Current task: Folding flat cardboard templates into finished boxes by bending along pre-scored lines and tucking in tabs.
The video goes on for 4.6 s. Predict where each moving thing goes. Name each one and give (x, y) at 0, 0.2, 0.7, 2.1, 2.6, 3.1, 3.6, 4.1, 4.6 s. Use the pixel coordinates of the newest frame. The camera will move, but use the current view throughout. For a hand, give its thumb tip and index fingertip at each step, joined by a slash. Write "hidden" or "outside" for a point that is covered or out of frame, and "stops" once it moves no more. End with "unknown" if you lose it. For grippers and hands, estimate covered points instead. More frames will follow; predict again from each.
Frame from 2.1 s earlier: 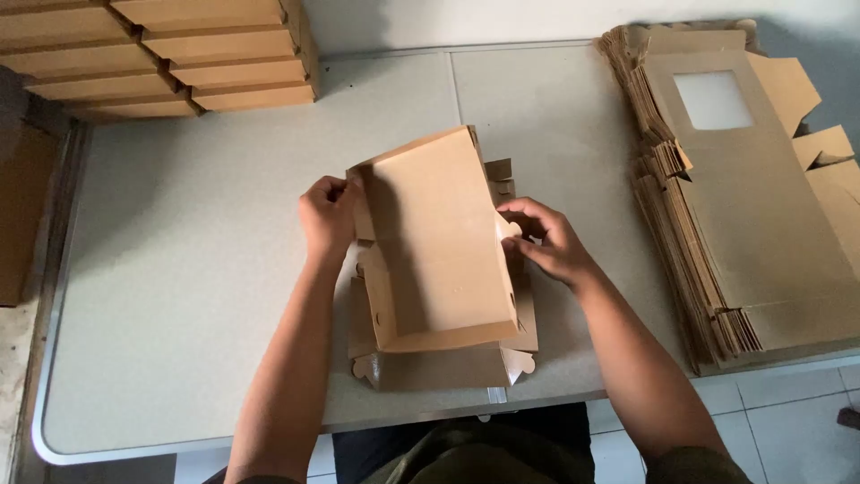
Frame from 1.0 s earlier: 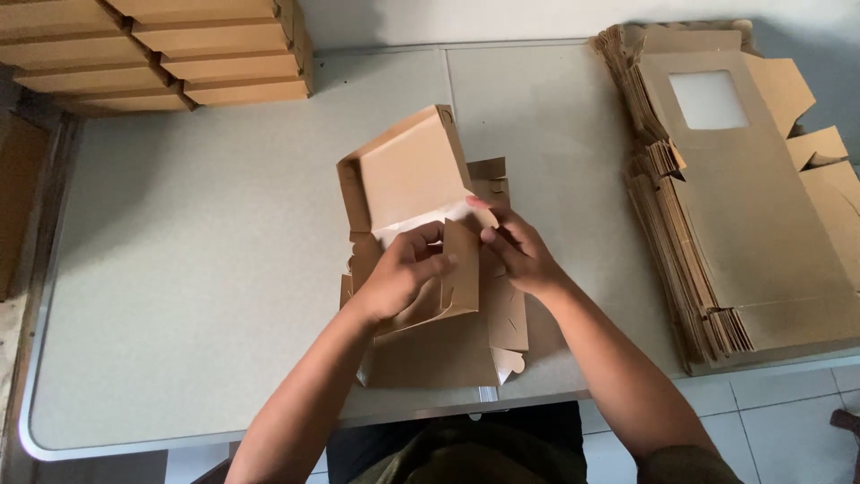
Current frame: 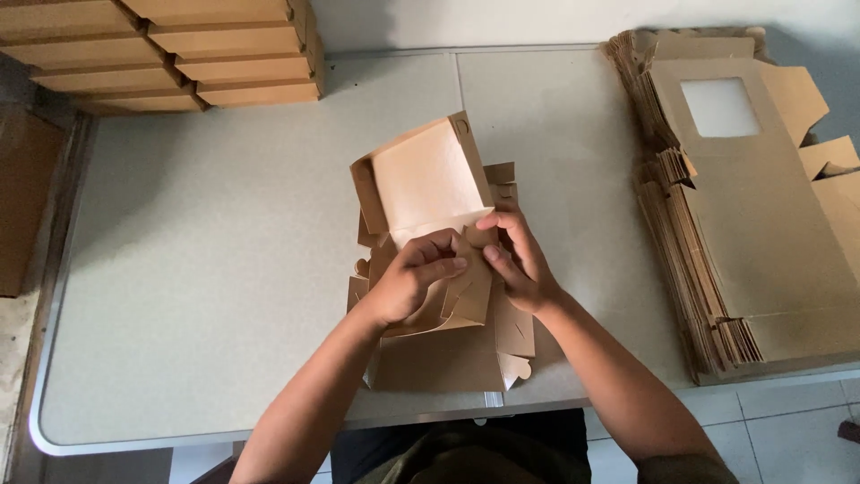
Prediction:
brown cardboard box with hinged lid: (427, 223) (423, 224) (419, 228) (410, 233) (411, 234) (406, 241) (405, 242) (491, 185) (462, 217)
left hand: (467, 265)/(466, 270) (465, 263)/(465, 269) (462, 260)/(460, 265) (465, 259)/(470, 267) (474, 270)/(469, 270) (489, 281)/(483, 271) (483, 279)/(464, 245) (348, 251)/(353, 215) (425, 297)/(411, 242)
right hand: (492, 245)/(481, 228) (491, 253)/(484, 240) (490, 256)/(475, 243) (487, 265)/(468, 245) (488, 265)/(471, 241) (488, 260)/(466, 243) (482, 253)/(466, 239) (565, 197)/(558, 192) (538, 210)/(520, 208)

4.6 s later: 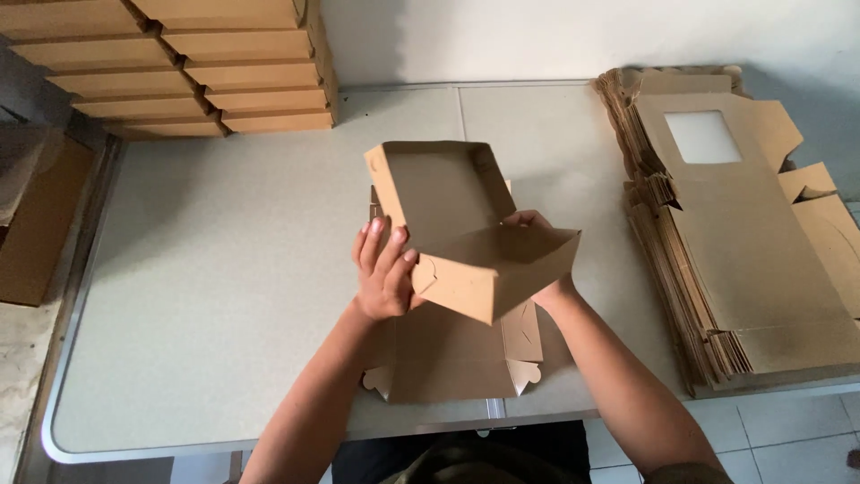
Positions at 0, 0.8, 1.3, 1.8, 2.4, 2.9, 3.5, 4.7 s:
brown cardboard box with hinged lid: (464, 231) (426, 232) (445, 237) (465, 234) (455, 249) (460, 246) (456, 251) (424, 221)
left hand: (428, 304)/(416, 251) (425, 286)/(418, 241) (435, 293)/(445, 258) (448, 309)/(455, 276) (454, 299)/(459, 279) (450, 303)/(473, 274) (446, 311)/(463, 261) (399, 275)/(391, 256)
right hand: (535, 227)/(518, 225) (507, 261)/(508, 215) (496, 285)/(515, 233) (466, 299)/(473, 263) (471, 304)/(493, 275) (470, 304)/(484, 281) (463, 309)/(475, 289) (468, 275)/(503, 209)

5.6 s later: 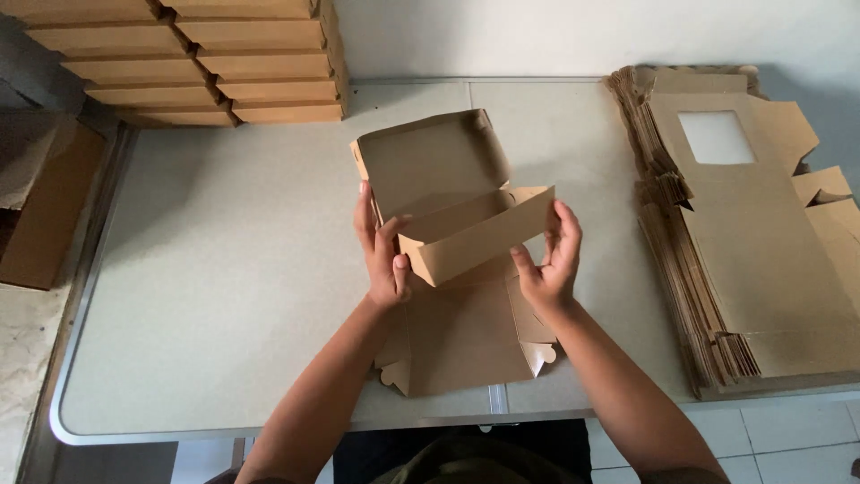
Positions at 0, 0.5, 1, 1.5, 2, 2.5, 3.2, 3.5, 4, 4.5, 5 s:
brown cardboard box with hinged lid: (450, 202) (453, 200) (455, 201) (456, 200) (458, 199) (461, 198) (461, 198) (462, 197) (464, 197) (468, 200) (477, 207)
left hand: (399, 259)/(408, 218) (400, 257)/(410, 212) (406, 255)/(412, 214) (404, 252)/(412, 210) (405, 251)/(412, 210) (402, 247)/(407, 196) (401, 247)/(386, 191) (402, 245)/(386, 192) (405, 247)/(391, 192) (395, 241)/(390, 199) (410, 257)/(399, 210)
right hand: (511, 247)/(561, 204) (514, 243)/(560, 200) (514, 241)/(557, 197) (514, 242)/(555, 198) (515, 241)/(556, 195) (514, 242)/(557, 195) (513, 241)/(559, 197) (514, 242)/(559, 197) (512, 240)/(561, 197) (514, 244)/(558, 195) (538, 242)/(551, 194)

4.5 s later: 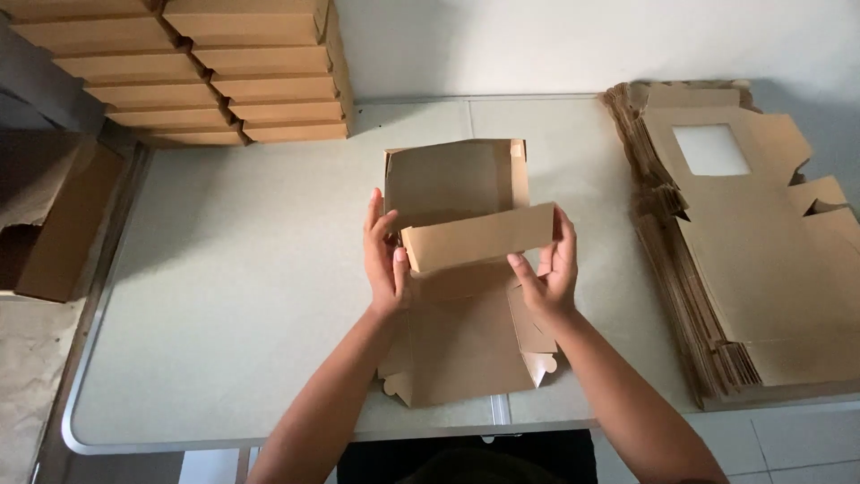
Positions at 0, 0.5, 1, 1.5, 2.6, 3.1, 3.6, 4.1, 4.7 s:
brown cardboard box with hinged lid: (466, 212) (474, 220) (480, 218) (481, 221) (466, 226) (458, 231) (454, 232) (456, 235) (460, 227)
left hand: (395, 253)/(391, 212) (410, 268)/(399, 223) (420, 266)/(410, 224) (422, 264)/(420, 216) (412, 250)/(409, 205) (405, 236)/(403, 208) (405, 234)/(402, 208) (411, 240)/(395, 209) (413, 246)/(403, 217)
right hand: (512, 255)/(553, 207) (534, 253)/(547, 206) (539, 239)/(548, 201) (536, 242)/(545, 206) (518, 248)/(542, 205) (515, 242)/(524, 204) (516, 242)/(520, 207) (510, 241)/(517, 202) (516, 246)/(528, 205)

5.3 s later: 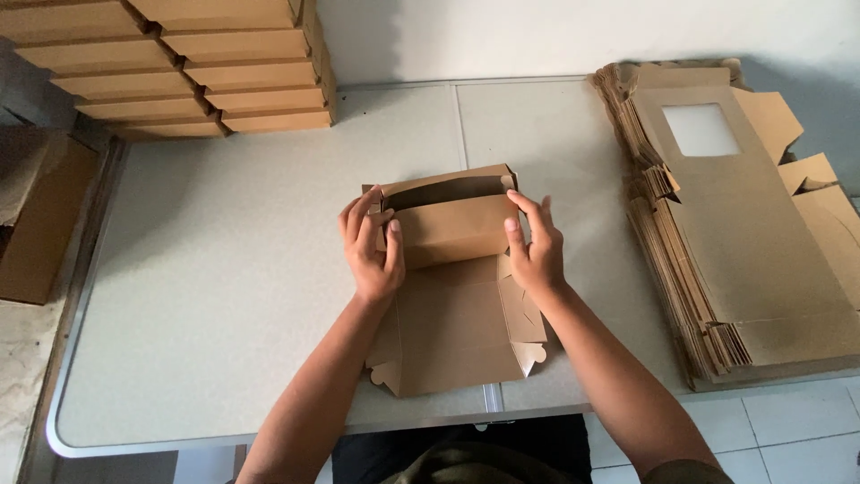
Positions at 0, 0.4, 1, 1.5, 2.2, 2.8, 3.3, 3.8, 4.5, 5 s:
left hand: (395, 221)/(396, 216) (399, 226)/(392, 219) (395, 227)/(410, 193) (403, 233)/(412, 202) (399, 229)/(409, 198) (398, 233)/(412, 202) (395, 240)/(404, 203) (383, 222)/(384, 198) (385, 222)/(378, 191) (372, 218)/(351, 194)
right hand: (510, 220)/(508, 195) (510, 221)/(513, 204) (515, 219)/(505, 189) (515, 221)/(508, 189) (515, 218)/(506, 193) (518, 225)/(506, 202) (521, 228)/(506, 197) (505, 224)/(508, 185) (505, 230)/(505, 191) (516, 249)/(507, 203)

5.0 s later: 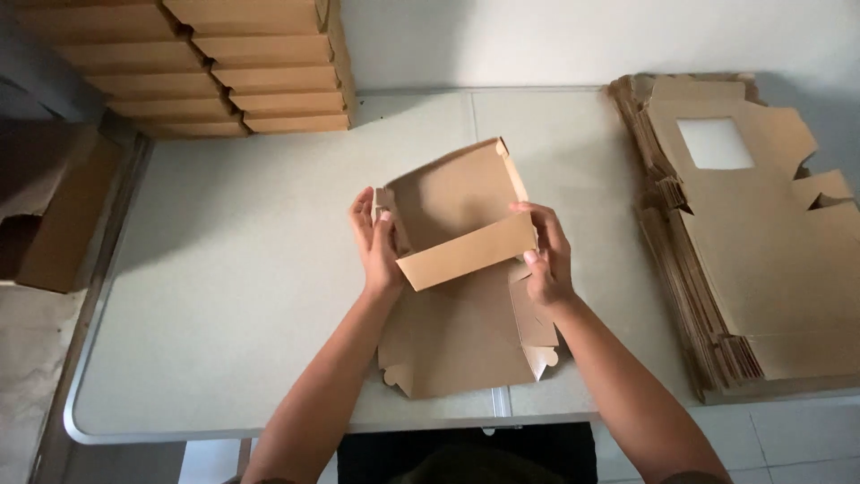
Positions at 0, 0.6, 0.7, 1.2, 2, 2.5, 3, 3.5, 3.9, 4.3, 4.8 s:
brown cardboard box with hinged lid: (457, 218) (471, 226) (474, 227) (474, 225) (470, 224) (465, 223) (469, 223) (466, 231) (468, 231) (460, 223) (474, 216)
left hand: (387, 219)/(367, 195) (408, 223)/(412, 201) (417, 231)/(417, 210) (409, 226)/(413, 211) (405, 224)/(418, 206) (400, 223)/(420, 216) (430, 230)/(425, 207) (415, 227)/(420, 205) (417, 224)/(422, 207) (403, 227)/(399, 213) (413, 232)/(397, 202)
right hand: (528, 254)/(521, 208) (536, 223)/(522, 205) (539, 220)/(523, 201) (537, 222)/(531, 193) (534, 221)/(527, 195) (528, 222)/(522, 193) (535, 214)/(530, 188) (526, 222)/(523, 198) (531, 223)/(529, 204) (521, 231)/(531, 197) (519, 240)/(535, 198)

